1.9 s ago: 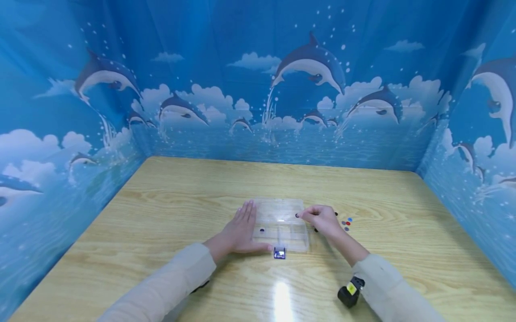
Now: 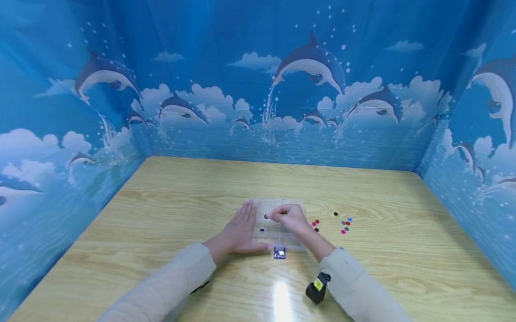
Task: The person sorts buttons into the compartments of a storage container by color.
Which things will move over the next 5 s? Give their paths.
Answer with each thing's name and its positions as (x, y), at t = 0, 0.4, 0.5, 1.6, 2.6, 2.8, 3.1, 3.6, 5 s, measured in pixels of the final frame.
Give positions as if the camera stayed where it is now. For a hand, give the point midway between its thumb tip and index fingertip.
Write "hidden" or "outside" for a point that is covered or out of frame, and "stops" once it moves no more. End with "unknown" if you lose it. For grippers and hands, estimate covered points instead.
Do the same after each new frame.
dark blue button: (266, 216) (261, 219) (260, 220) (257, 228) stops
right hand: (268, 216) (263, 219) (263, 220) (257, 226) (275, 214) (281, 213) (288, 212) (297, 211) (315, 214)

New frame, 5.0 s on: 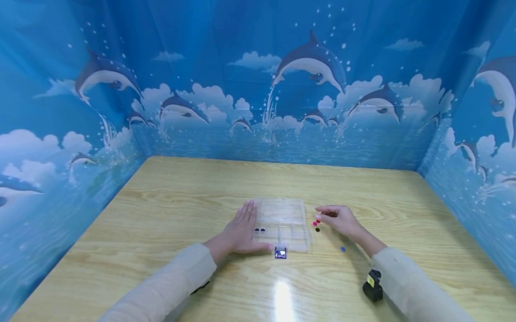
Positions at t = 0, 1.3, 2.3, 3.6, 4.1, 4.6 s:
red button: (318, 221) (318, 221) (318, 220) (312, 217) (311, 217) (303, 217)
right hand: (316, 213) (316, 221) (319, 218) (314, 216) (312, 216) (305, 215)

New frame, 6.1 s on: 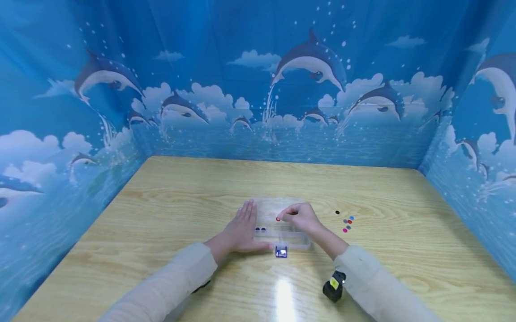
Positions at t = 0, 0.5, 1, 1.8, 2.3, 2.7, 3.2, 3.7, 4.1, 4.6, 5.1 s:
red button: (278, 218) (275, 221) (274, 225) (274, 230) stops
right hand: (280, 218) (276, 221) (274, 224) (274, 222) (281, 214) (288, 213) (293, 213) (303, 213) (312, 213) (325, 213) (335, 213)

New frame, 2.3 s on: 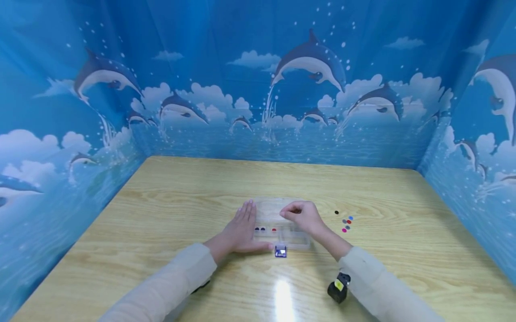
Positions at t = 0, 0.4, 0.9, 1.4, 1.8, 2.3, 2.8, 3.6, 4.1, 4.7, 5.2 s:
right hand: (281, 214) (287, 213) (293, 213) (302, 213) (311, 213) (324, 213) (334, 213) (344, 211) (346, 214) (346, 217) (347, 220)

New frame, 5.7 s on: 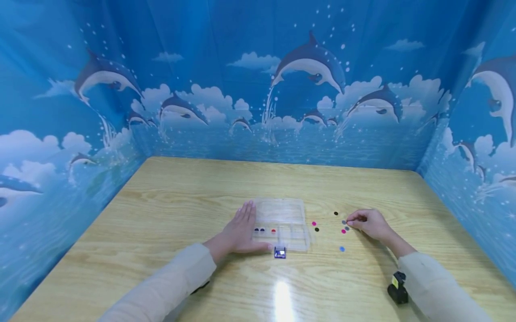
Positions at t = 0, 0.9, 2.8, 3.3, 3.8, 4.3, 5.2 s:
red button: (348, 223) (349, 222) (346, 217) (343, 217) (334, 217) (327, 217) (318, 217)
right hand: (347, 223) (349, 222) (350, 218) (346, 218) (338, 219) (331, 218) (322, 218)

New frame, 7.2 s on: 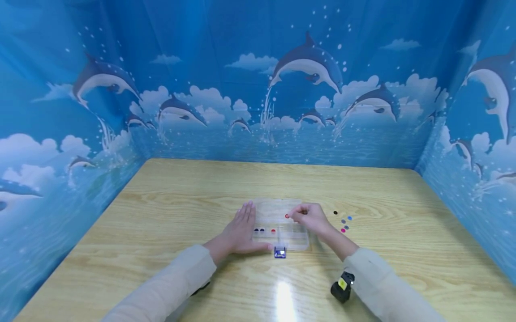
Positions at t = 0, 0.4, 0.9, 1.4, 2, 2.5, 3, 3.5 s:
red button: (287, 216) (280, 216) (274, 220) (272, 224) (270, 229) stops
right hand: (290, 216) (284, 217) (277, 220) (273, 224) (271, 228) (269, 228) (276, 218) (286, 215)

